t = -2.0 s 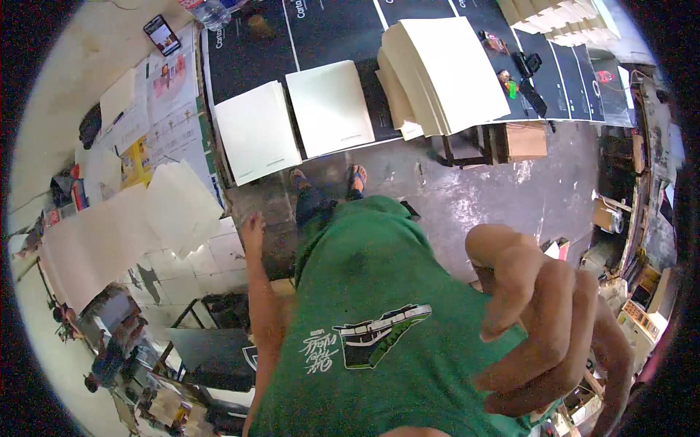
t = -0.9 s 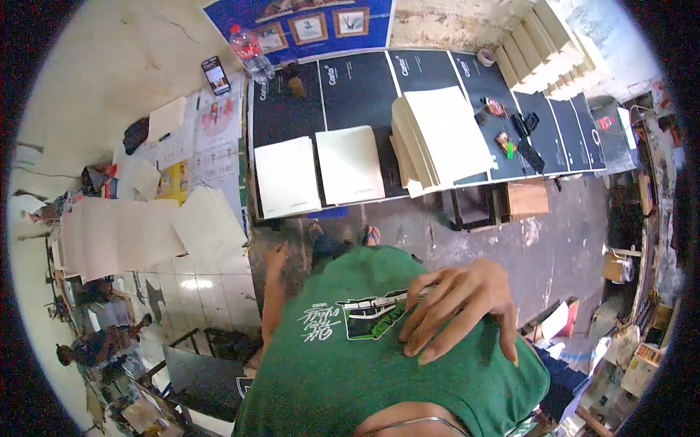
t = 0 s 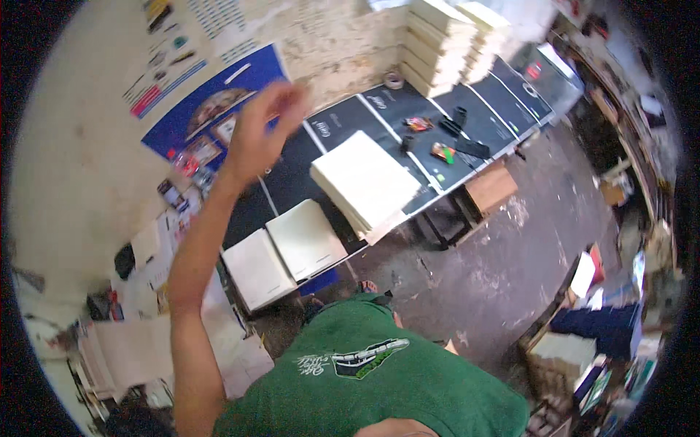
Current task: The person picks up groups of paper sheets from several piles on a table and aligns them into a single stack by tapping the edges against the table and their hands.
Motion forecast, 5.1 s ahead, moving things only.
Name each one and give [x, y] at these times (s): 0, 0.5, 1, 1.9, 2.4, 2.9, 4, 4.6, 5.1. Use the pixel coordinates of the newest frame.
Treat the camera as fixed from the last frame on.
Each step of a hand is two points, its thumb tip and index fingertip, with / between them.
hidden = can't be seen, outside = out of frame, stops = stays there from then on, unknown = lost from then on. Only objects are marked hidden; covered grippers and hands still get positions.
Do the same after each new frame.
thin bundle of cream paper sheets: [367, 178] [367, 178] [367, 178] [367, 178] [356, 173] [370, 168] [361, 164] [355, 142] [287, 228]
left hand: [310, 115]/[311, 100] [490, 101]/[487, 84] [321, 244]/[328, 248] [293, 311]/[293, 310] [167, 410]/[161, 403] [265, 342]/[262, 343] [291, 380]/[290, 382] [250, 326]/[244, 323] [259, 272]/[237, 271]
right hand: [383, 335]/[386, 316] [383, 335]/[381, 330] [402, 191]/[410, 175] [344, 202]/[359, 190] [351, 196]/[359, 181] [346, 207]/[359, 192] [347, 206]/[355, 186] [358, 178]/[342, 160] [287, 261]/[295, 247]

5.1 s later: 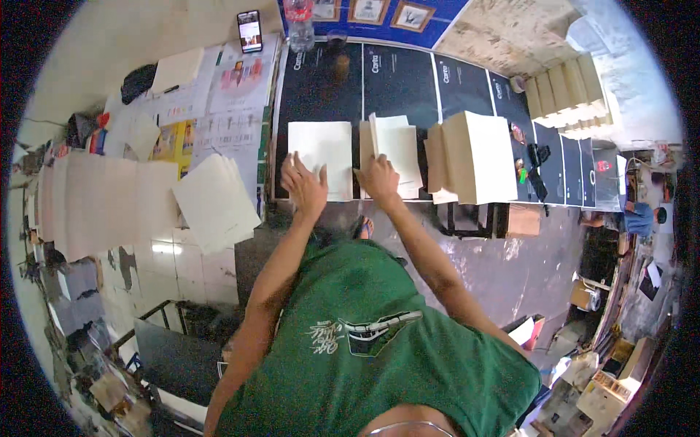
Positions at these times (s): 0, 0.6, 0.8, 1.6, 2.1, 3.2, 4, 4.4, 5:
thick stack of cream paper sheets: [215, 202] [215, 202] [215, 202] [215, 202] [215, 202] [221, 212] [208, 156] [223, 176] [235, 152]
thin bundle of cream paper sheets: [375, 139] [376, 138] [387, 137] [356, 150] [285, 159] hidden hidden hidden hidden
thin bundle of cream paper sheets: [322, 157] [309, 140] [329, 165] [320, 151] hidden hidden hidden hidden hidden
left hand: [323, 166]/[298, 152] [302, 160]/[291, 155] [315, 167]/[306, 167] [325, 170]/[305, 151] [265, 175]/[242, 172] [194, 215]/[206, 208] [184, 160]/[195, 155] [188, 153]/[192, 147] [212, 155]/[208, 148]
right hand: [356, 171]/[372, 162] [366, 171]/[372, 165] [381, 166]/[382, 160] [370, 159]/[363, 147] [302, 189]/[299, 168] [242, 167]/[241, 170] [230, 134]/[233, 127] [266, 116]/[245, 131] [265, 126]/[255, 123]

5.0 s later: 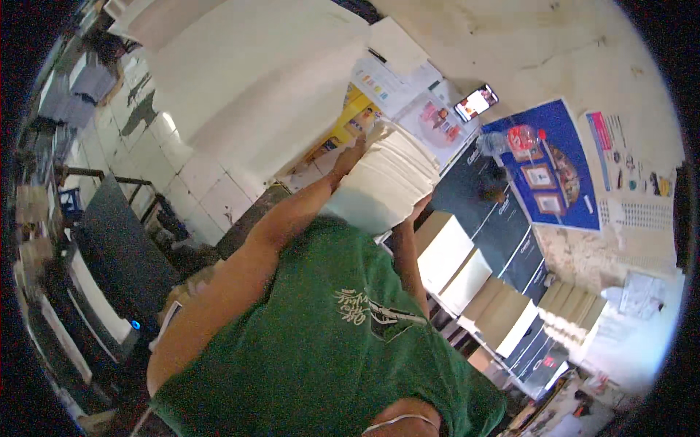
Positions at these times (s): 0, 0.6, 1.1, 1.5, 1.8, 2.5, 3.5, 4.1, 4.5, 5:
thick stack of cream paper sheets: [387, 179] [369, 202] [371, 213] [386, 215] [371, 210] [375, 211] [373, 207] [375, 211] [376, 209] [376, 224]
left hand: [365, 158]/[360, 144] [359, 154]/[368, 156] [365, 163]/[376, 163] [371, 180]/[373, 166] [328, 172]/[343, 169] [339, 162]/[348, 152] [345, 171]/[359, 162] [343, 189]/[346, 173] [353, 155]/[366, 147] [426, 198]/[429, 149]
right hand: [428, 191]/[418, 174] [418, 208]/[431, 195] [420, 223]/[435, 208] [406, 247]/[404, 238] [406, 238]/[402, 233] [431, 219]/[430, 205] [421, 234]/[426, 218] [428, 230]/[425, 214] [418, 228]/[420, 211] [419, 221]/[415, 202]

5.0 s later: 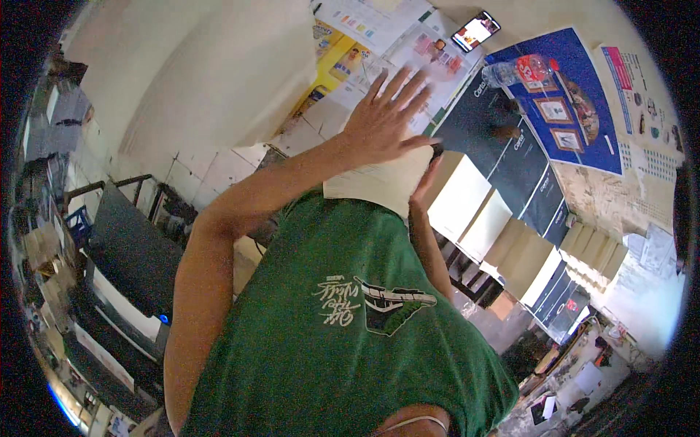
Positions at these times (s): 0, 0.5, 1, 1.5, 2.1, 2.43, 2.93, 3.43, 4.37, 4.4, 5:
thick stack of cream paper sheets: [381, 175] [390, 173] [378, 158] [378, 162] [374, 161] [376, 163] [369, 167] [366, 165] [372, 168] [372, 167] [366, 165]
left hand: [434, 142]/[431, 84] [407, 154]/[391, 98] [337, 113]/[360, 102] [328, 132]/[350, 110] [342, 89]/[358, 111] [353, 99]/[350, 117] [342, 85]/[351, 90] [343, 74]/[361, 75] [318, 138]/[340, 119] [315, 139]/[338, 122] [342, 101]/[353, 110]
right hand: [431, 165]/[424, 144] [434, 164]/[417, 143] [448, 163]/[427, 136] [437, 176]/[422, 156] [450, 139]/[414, 139] [444, 141]/[410, 145] [436, 139]/[406, 144] [431, 143]/[403, 148] [430, 183]/[421, 151] [429, 183]/[421, 152] [428, 145]/[406, 140]

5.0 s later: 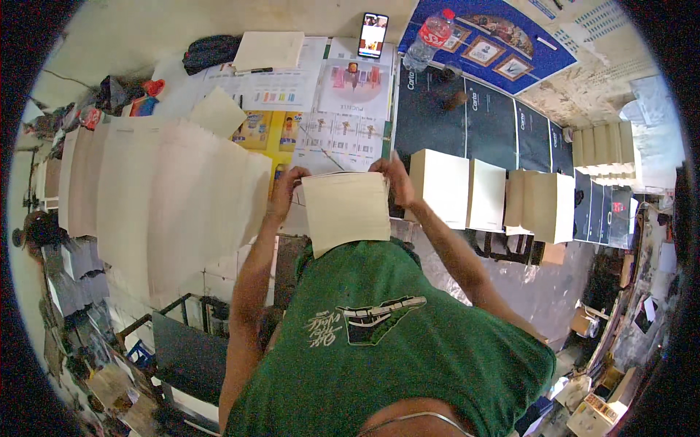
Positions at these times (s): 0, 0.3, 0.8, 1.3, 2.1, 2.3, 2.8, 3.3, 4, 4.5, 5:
left hand: [296, 171]/[312, 170] [315, 158]/[322, 165] [296, 184]/[311, 172] [298, 204]/[306, 175] [307, 218]/[303, 174] [311, 236]/[308, 176] [313, 241]/[308, 179] [316, 244]/[309, 181] [322, 232]/[318, 178] [316, 227]/[310, 174] [321, 225]/[312, 173]
right hand: [386, 163]/[368, 169] [357, 175]/[349, 170] [396, 172]/[380, 167] [409, 190]/[388, 183] [386, 200]/[379, 169] [388, 217]/[376, 171] [387, 232]/[380, 172] [384, 231]/[380, 178] [381, 231]/[377, 177] [380, 223]/[379, 169] [381, 224]/[379, 170]

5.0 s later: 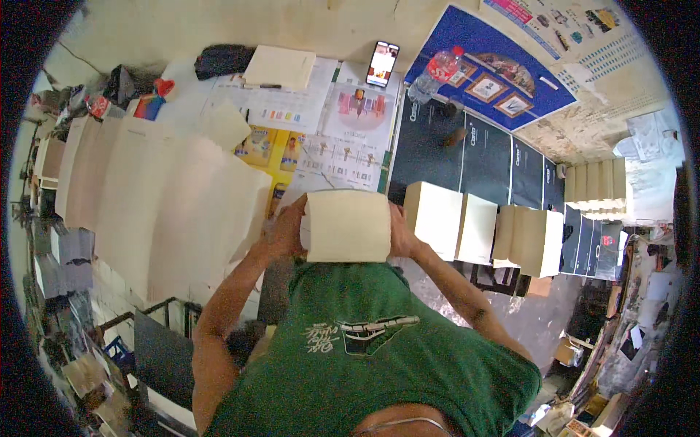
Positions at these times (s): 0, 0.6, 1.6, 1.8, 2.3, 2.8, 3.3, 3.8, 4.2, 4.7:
left hand: [315, 248]/[312, 196] [319, 248]/[310, 195] [311, 216]/[320, 207] [303, 206]/[314, 198] [308, 169]/[321, 189] [316, 177]/[324, 199] [317, 179]/[325, 202] [294, 218]/[319, 199] [297, 218]/[325, 207] [297, 208]/[313, 196]
right hand: [372, 251]/[375, 199] [376, 248]/[375, 199] [409, 221]/[388, 213] [406, 217]/[385, 206] [394, 178]/[366, 194] [377, 176]/[349, 198] [367, 178]/[352, 199] [385, 216]/[375, 197] [394, 224]/[378, 204] [394, 216]/[377, 198]

